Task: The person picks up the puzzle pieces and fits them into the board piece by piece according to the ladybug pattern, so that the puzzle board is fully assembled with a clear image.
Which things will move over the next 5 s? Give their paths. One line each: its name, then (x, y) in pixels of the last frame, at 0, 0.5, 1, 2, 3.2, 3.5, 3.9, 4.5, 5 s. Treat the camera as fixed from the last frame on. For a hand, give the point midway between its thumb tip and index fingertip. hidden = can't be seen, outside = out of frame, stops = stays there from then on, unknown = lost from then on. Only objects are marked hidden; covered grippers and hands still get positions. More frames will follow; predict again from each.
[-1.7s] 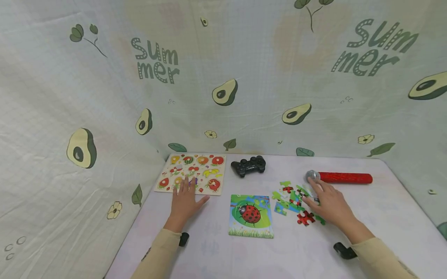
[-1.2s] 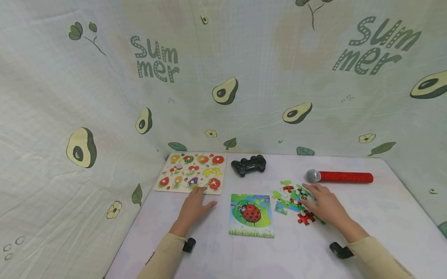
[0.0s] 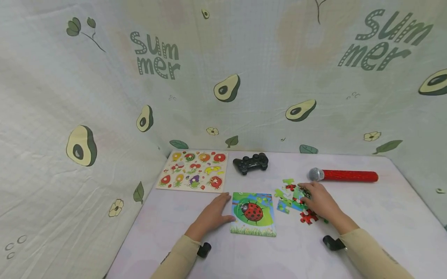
green leaf corner puzzle piece: (302, 192) (300, 193) (299, 192) (283, 195) (250, 199) (242, 198) stops
right hand: (304, 195) (303, 194) (302, 191) (285, 195) (253, 201) (247, 201) (244, 201) stops

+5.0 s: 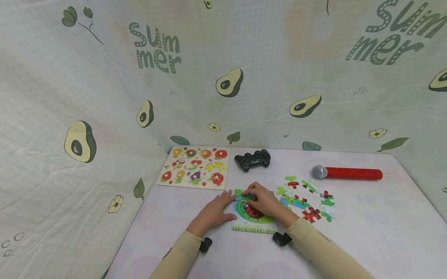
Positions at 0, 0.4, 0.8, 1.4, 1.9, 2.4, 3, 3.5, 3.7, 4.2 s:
right hand: (245, 201) (244, 202) (244, 202) (244, 202) (246, 199) (253, 199) (266, 199) (284, 199) (291, 200) (302, 202)

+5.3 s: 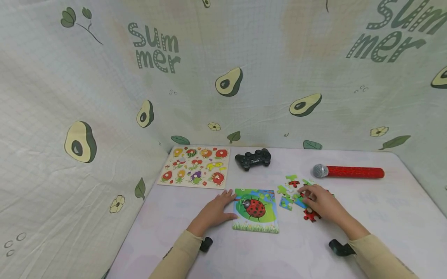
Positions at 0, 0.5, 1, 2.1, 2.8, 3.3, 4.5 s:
blue and green edge puzzle piece: (301, 200) (304, 198) (300, 197) (287, 197) (273, 197) (258, 196) (255, 195)
right hand: (305, 199) (305, 194) (304, 194) (293, 196) (279, 198) (265, 198) (256, 197)

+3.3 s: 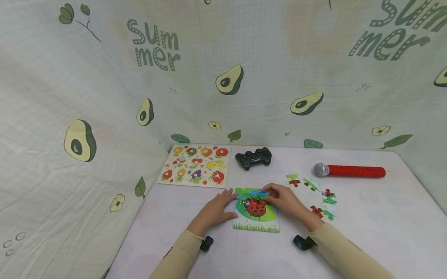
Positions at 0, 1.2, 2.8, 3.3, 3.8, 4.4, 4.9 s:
right hand: (266, 198) (257, 197) (256, 202) (256, 202) (257, 199) (267, 201) (283, 202)

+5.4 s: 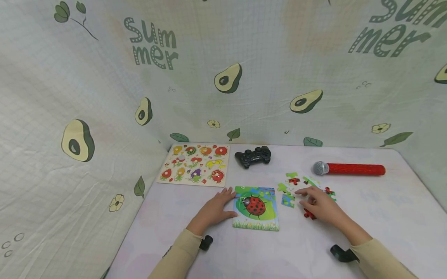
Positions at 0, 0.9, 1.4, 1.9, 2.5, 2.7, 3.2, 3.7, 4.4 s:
blue corner puzzle piece with green spots: (288, 201) (290, 199) (292, 201) (293, 197) (289, 196) (287, 197) (281, 196) (269, 195) (267, 194)
right hand: (301, 201) (291, 200) (294, 199) (293, 196) (291, 196) (289, 197) (286, 195) (274, 196) (268, 196)

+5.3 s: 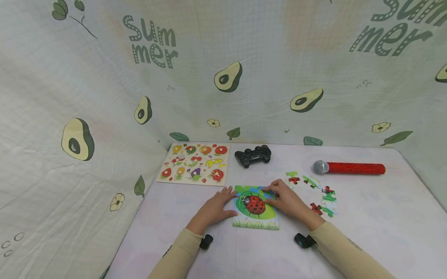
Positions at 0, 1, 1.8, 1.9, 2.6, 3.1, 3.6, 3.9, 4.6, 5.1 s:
green puzzle piece with ladybug head: (329, 194) (329, 194) (329, 194) (329, 194) (329, 192) (331, 192) (331, 192) (330, 192) (318, 193) (306, 193)
right hand: (266, 198) (267, 198) (294, 196) (299, 195) (331, 194) (334, 193) (336, 191) (335, 190) (324, 192) (312, 194)

